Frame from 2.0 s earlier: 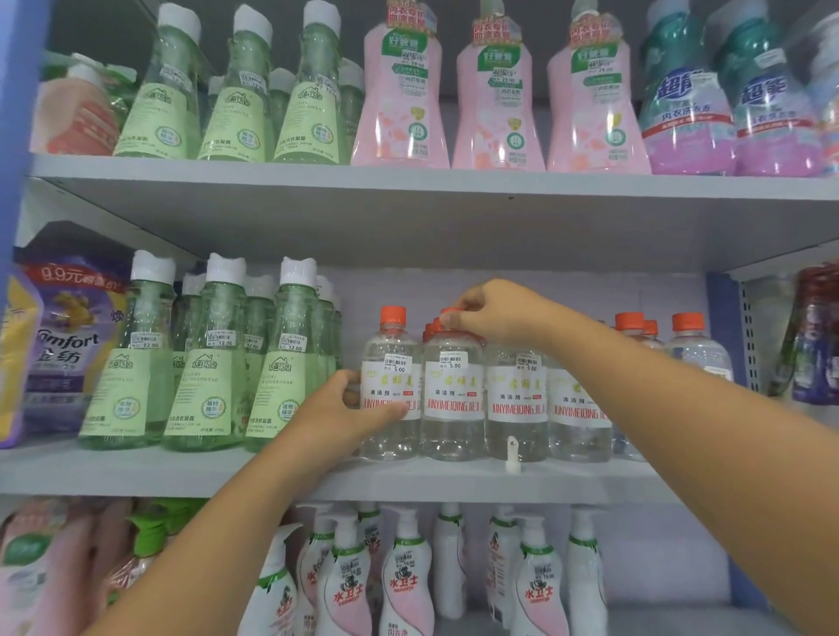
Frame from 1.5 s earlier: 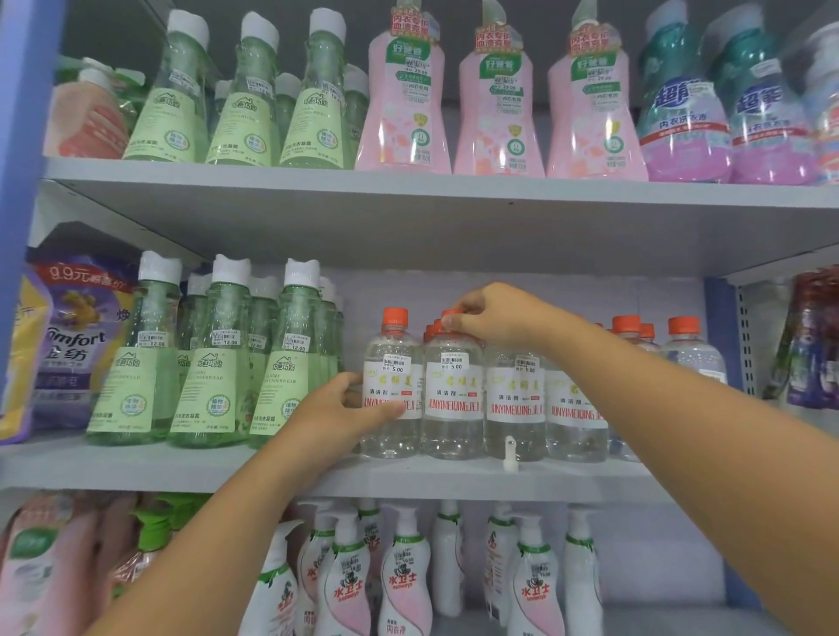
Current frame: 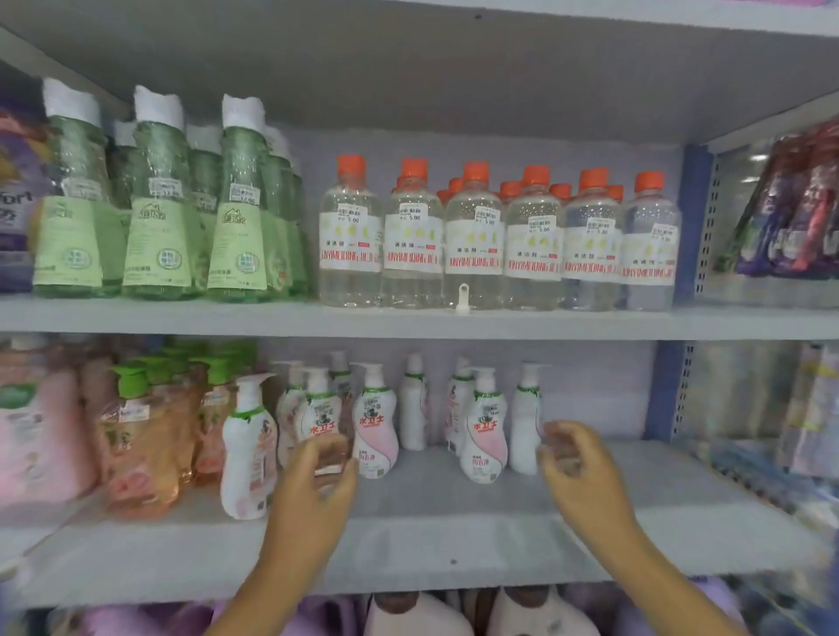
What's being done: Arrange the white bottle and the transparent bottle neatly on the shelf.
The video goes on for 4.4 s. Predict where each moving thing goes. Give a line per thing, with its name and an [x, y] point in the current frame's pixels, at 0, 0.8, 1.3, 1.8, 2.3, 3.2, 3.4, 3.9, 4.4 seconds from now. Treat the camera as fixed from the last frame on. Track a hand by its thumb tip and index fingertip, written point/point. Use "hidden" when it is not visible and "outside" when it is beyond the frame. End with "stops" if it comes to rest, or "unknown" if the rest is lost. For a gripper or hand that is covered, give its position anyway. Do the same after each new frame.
white and pink pump bottle: [320, 420] [364, 446] [620, 433] [691, 425] [698, 424] [708, 407] stops
white and pink pump bottle: [484, 433] [485, 446] [720, 454] [743, 446] [730, 448] stops
white and pink pump bottle: [459, 409] [459, 409] [459, 409] [459, 409] [459, 409] [459, 409] [459, 409] [471, 416] [594, 435]
white and pink pump bottle: [527, 424] [527, 424] [527, 424] [527, 424] [527, 424] [527, 424] [527, 424] [540, 424] [676, 451]
left hand: [352, 465]/[352, 444] [387, 477]/[352, 459] [638, 465]/[602, 434] [699, 454]/[668, 428] [688, 457]/[679, 438] [595, 433]/[602, 421] [484, 418]/[482, 404] [488, 430]/[467, 410] [602, 456]/[593, 430]
right hand: [539, 454]/[541, 434] [465, 470]/[487, 450] [690, 477]/[715, 459] [718, 470]/[753, 450] [711, 475]/[747, 450] [650, 473]/[663, 454] [554, 455]/[559, 426] [531, 437]/[546, 433] [654, 465]/[685, 455]

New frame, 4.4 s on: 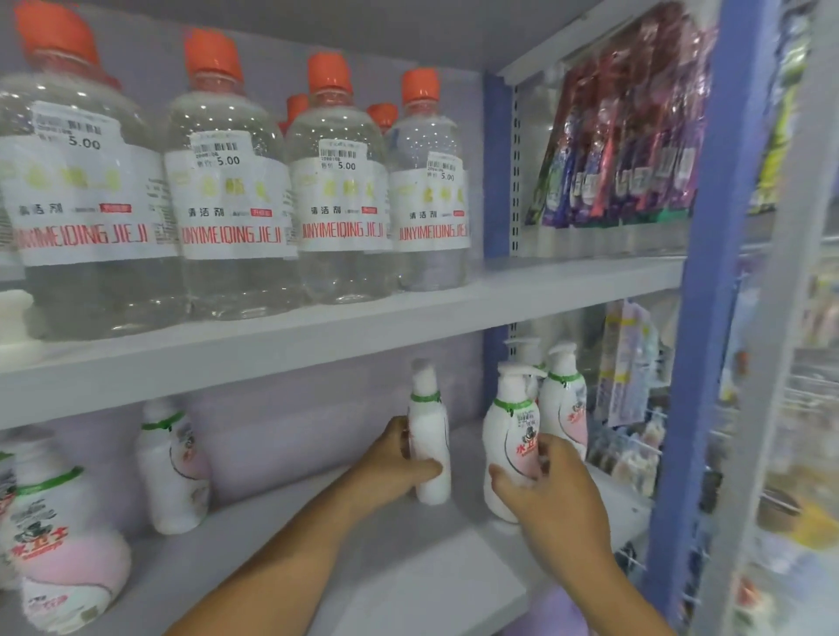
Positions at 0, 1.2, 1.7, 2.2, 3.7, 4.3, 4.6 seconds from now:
white and pink pump bottle: [429, 439] [485, 417] [484, 397] stops
white and pink pump bottle: [513, 446] [523, 433] [525, 435] [515, 434] [518, 425] stops
white and pink pump bottle: [63, 548] [63, 548] [63, 548] [63, 548] [49, 546] [110, 536] [323, 482]
white and pink pump bottle: [172, 472] [172, 472] [172, 472] [172, 472] [179, 466] [286, 478] [439, 487]
left hand: [438, 467]/[428, 432] [497, 447]/[482, 432] [527, 467]/[499, 449] [531, 474]/[502, 443] [98, 550]/[77, 515] [172, 554]/[158, 508] [344, 505]/[332, 465]
right hand: [492, 471]/[523, 446] [502, 464]/[546, 446] [569, 430]/[585, 401] [551, 447]/[568, 413] [152, 486]/[189, 457] [266, 497]/[304, 471] [409, 506]/[459, 473]

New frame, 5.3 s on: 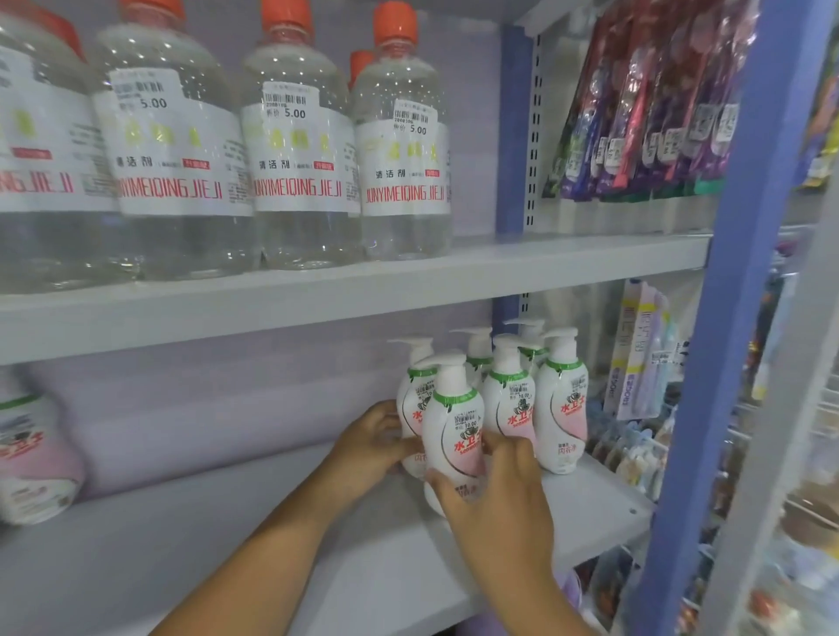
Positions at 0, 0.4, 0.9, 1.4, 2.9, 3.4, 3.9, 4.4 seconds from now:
white and pink pump bottle: [417, 413] [416, 411] [419, 413] [388, 421] stops
white and pink pump bottle: outside outside outside outside [290, 455] [329, 445] [318, 450] [318, 450]
white and pink pump bottle: outside outside outside outside [328, 487] [360, 476] [356, 470] [369, 471]
white and pink pump bottle: [29, 452] [29, 452] [29, 452] [29, 452] [29, 452] [29, 452] [19, 456] [226, 476]
left hand: [430, 445]/[418, 413] [418, 437]/[415, 416] [424, 431]/[409, 411] outside [282, 465]/[263, 429] [320, 475]/[299, 455] [56, 476]/[27, 471] [238, 516]/[236, 468]
right hand: [428, 477]/[474, 441] [423, 472]/[472, 434] [433, 471]/[482, 446] [102, 509]/[138, 469] [298, 511]/[341, 476] [330, 508]/[379, 451] [320, 514]/[374, 460] [331, 511]/[386, 450]

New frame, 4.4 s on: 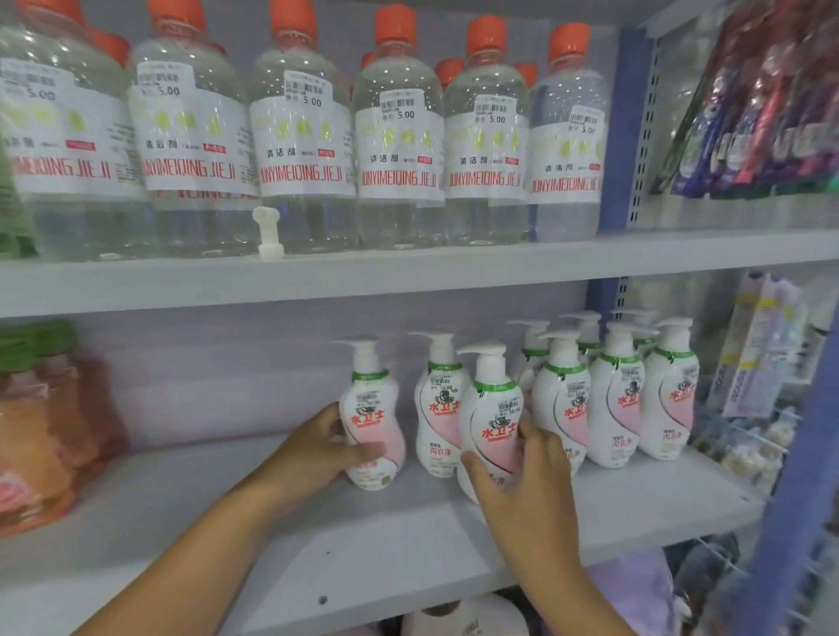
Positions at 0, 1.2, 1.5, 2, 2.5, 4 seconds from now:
white and pink pump bottle: [442, 412] [459, 395] [466, 386] [477, 375] stops
white and pink pump bottle: [371, 422] [404, 431] [407, 431] [414, 431] [423, 432] [430, 427]
left hand: [384, 455]/[373, 419] [411, 461]/[407, 433] [419, 460]/[410, 431] [420, 463]/[414, 431] [437, 473]/[428, 436] [457, 456]/[398, 427]
right hand: [465, 458]/[508, 414] [466, 333]/[464, 325] [477, 333]/[476, 327] [473, 354]/[468, 334] [490, 358]/[520, 352] [650, 431]/[684, 399]

